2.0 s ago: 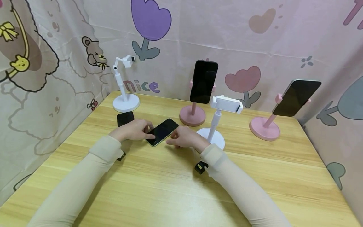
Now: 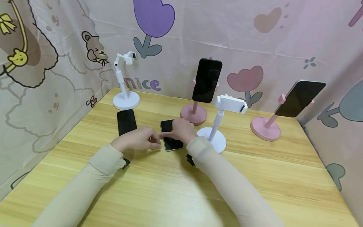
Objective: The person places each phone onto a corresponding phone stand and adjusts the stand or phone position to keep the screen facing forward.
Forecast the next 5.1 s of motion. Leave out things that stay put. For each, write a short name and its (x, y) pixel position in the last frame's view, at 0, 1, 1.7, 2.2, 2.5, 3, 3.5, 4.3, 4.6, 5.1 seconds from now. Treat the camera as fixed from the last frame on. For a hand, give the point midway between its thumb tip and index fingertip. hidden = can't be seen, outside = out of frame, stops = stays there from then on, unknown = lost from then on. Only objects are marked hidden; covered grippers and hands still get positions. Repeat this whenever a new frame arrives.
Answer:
green-edged smartphone: (171, 136) (170, 137) (170, 134) (171, 130) (171, 129) (171, 128) (172, 127) (174, 125) (176, 123) (180, 120)
right hand: (163, 134) (162, 136) (163, 131) (165, 125) (164, 125) (164, 123) (164, 123) (167, 120) (169, 117) (174, 114)

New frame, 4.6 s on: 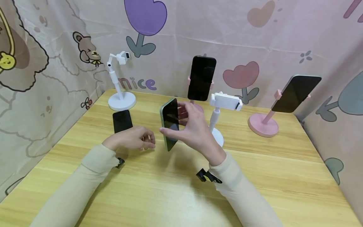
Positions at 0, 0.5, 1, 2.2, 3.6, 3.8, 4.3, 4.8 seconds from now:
green-edged smartphone: (170, 123) (174, 120) (181, 116) (216, 101) (257, 85) (258, 85) (262, 85) (261, 81)
left hand: (149, 148) (151, 145) (160, 136) (184, 117) (208, 106) (210, 105) (213, 102) (212, 102)
right hand: (163, 117) (167, 114) (174, 110) (213, 91) (260, 76) (261, 76) (265, 77) (265, 72)

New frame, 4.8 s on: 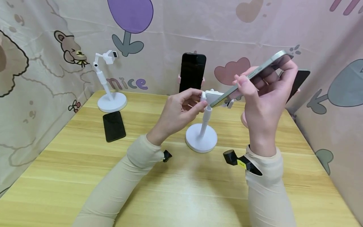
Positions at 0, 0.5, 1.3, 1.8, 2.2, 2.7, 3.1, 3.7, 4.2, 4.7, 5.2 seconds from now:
green-edged smartphone: (251, 78) (260, 70) (247, 70) (243, 74) (242, 73) (239, 73) (236, 74) (235, 75) (234, 76) stops
right hand: (255, 69) (260, 56) (243, 53) (238, 55) (237, 56) (233, 57) (228, 58) (226, 63) (225, 64) (227, 63) (228, 65)

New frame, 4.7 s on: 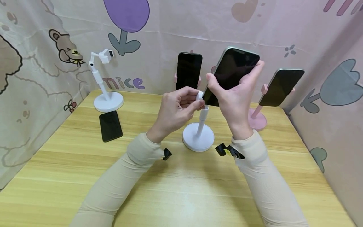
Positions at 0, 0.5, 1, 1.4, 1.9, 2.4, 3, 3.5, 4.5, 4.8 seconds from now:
green-edged smartphone: (231, 76) (231, 78) (229, 80) (229, 80) (229, 81) (220, 93) (220, 93) (219, 93) (217, 91) (225, 87)
left hand: (200, 100) (200, 100) (200, 100) (200, 101) (199, 101) (199, 101) (199, 101) (199, 100) (197, 97) (191, 90)
right hand: (223, 63) (223, 65) (222, 67) (226, 65) (231, 61) (222, 76) (232, 80) (204, 111) (204, 113) (209, 109)

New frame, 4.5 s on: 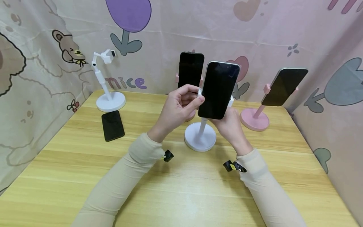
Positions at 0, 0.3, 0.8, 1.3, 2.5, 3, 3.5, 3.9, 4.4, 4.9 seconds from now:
green-edged smartphone: (218, 90) (227, 86) (235, 79) (237, 72) stops
white phone stand: (204, 121) (211, 118) (216, 111) (219, 104) stops
left hand: (198, 96) (193, 90) (190, 88) (191, 90) (194, 96) (187, 98) (169, 96) (158, 98) (137, 96) (114, 93)
right hand: (206, 113) (211, 109) (218, 102) (221, 94) (220, 93) (222, 97) (209, 105) (196, 115) (180, 119) (165, 119)

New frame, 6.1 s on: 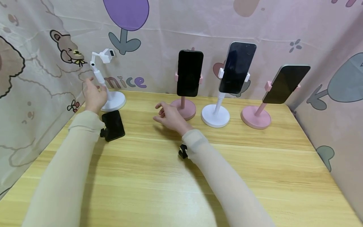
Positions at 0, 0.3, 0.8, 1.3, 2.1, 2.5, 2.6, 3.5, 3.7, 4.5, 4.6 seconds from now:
white phone stand: (101, 80) (102, 80) (108, 82) (118, 84) (133, 92) (137, 98) (138, 100) (145, 114) (147, 116) (161, 122) (163, 122)
left hand: (91, 79) (96, 79) (102, 79) (112, 80) (128, 88) (132, 95) (134, 97) (139, 107) (141, 108) (154, 109) (156, 109)
right hand: (150, 112) (153, 109) (153, 111) (152, 112) (152, 113) (151, 113) (150, 113) (142, 120) (143, 121) (157, 126) (158, 126)

